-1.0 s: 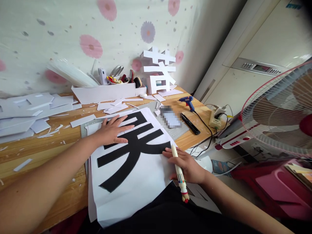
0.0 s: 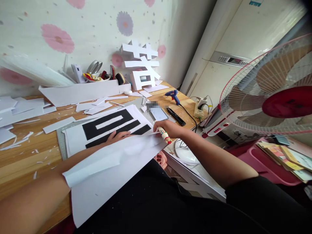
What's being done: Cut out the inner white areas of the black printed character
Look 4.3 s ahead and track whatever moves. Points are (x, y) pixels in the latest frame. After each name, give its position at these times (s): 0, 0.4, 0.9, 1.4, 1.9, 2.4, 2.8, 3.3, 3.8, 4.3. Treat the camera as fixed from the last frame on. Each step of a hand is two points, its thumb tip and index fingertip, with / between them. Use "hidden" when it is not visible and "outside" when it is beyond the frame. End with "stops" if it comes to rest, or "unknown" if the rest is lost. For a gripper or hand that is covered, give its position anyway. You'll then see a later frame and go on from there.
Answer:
paper with black printed character: (115, 143) (114, 143) (116, 147) (121, 151) (111, 150) (110, 148) stops
thick white multicolor pen: (163, 133) (164, 134) (170, 140) (135, 105) (96, 123) (96, 124) (95, 123) (95, 120) (94, 116) (94, 115)
left hand: (129, 146)/(135, 136) (129, 149)/(137, 137) (120, 151)/(139, 148) (123, 155)/(140, 150) (131, 156)/(140, 151) stops
right hand: (157, 136)/(155, 133) (157, 139)/(155, 134) (163, 146)/(159, 139) (126, 108)/(120, 111) (84, 126)/(92, 124) (85, 129)/(94, 128) (84, 127)/(93, 126) (85, 123)/(93, 123) (84, 119)/(92, 119) (81, 117)/(93, 117)

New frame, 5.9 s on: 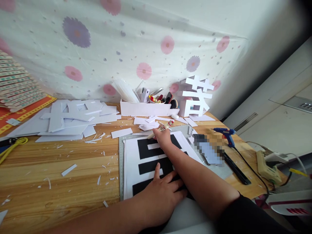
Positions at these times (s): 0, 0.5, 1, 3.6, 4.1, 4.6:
paper with black printed character: (153, 174) (167, 177) (172, 192) (168, 180) (158, 169) (155, 170)
thick white multicolor pen: (160, 130) (187, 139) outside (223, 205) (195, 196) (186, 212)
small white board sheet: hidden hidden hidden hidden (50, 109) (79, 115)
left hand: (182, 200)/(191, 195) (173, 194)/(188, 194) (166, 178)/(174, 171) unknown
right hand: (152, 130)/(157, 131) (177, 136)/(171, 133) outside (223, 223)/(218, 205) (193, 207)/(189, 196) (185, 218)/(177, 193)

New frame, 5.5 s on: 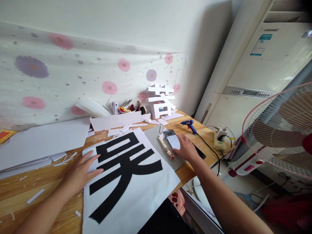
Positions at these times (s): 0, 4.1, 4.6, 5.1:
paper with black printed character: (126, 170) hidden hidden (91, 168)

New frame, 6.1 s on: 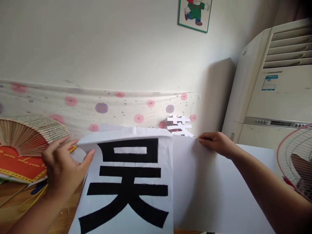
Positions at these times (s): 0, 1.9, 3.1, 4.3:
paper with black printed character: (128, 182) (94, 182) (102, 168) (98, 175)
long white foam board: (210, 185) (151, 148) (145, 148) (152, 149)
left hand: (99, 148)/(88, 143) (105, 135)/(94, 140) (105, 131)/(100, 135) (57, 171)/(60, 170)
right hand: (198, 141)/(197, 145) (162, 124)/(160, 125) outside (120, 131)/(121, 131)

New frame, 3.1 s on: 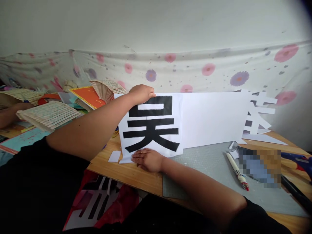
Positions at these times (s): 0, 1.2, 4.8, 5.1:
paper with black printed character: (151, 127) (149, 131) (155, 130) (156, 131)
long white foam board: (193, 120) (204, 124) (203, 120) (204, 120)
black utility knife: (295, 192) hidden outside (277, 133)
left hand: (155, 95)/(150, 98) (125, 119)/(125, 119) (175, 96)/(169, 99) (176, 96)/(169, 99)
right hand: (136, 167)/(131, 161) (169, 96)/(169, 97) (304, 191)/(307, 195) (239, 139)/(240, 129)

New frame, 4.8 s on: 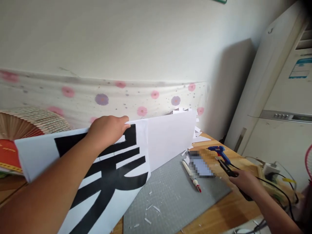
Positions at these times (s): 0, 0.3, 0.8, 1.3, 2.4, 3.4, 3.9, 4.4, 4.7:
paper with black printed character: (105, 172) (106, 173) (105, 173) (105, 174) (105, 175) (105, 173) (106, 170) (82, 170) (32, 168)
long white foam board: (156, 143) (156, 144) (152, 147) (151, 148) (156, 141) (157, 139) (157, 138) (153, 141) (145, 145)
black utility knife: (234, 178) (188, 152) (156, 134) (156, 135) (160, 179) (163, 182) (230, 177) hidden hidden
left hand: (126, 125)/(121, 129) (126, 125)/(122, 129) (127, 125)/(122, 129) (127, 126)/(121, 129) (127, 123)/(120, 126) (129, 122)/(121, 124) (131, 121)/(120, 125) (121, 115)/(98, 126) (65, 91)/(47, 107)
right hand: (227, 175)/(229, 177) (183, 153)/(183, 143) (153, 140)/(153, 131) (153, 140)/(153, 133) (159, 184)/(160, 181) (162, 191)/(161, 191) (230, 181)/(228, 178) (164, 124)/(168, 107) (162, 105)/(176, 105)

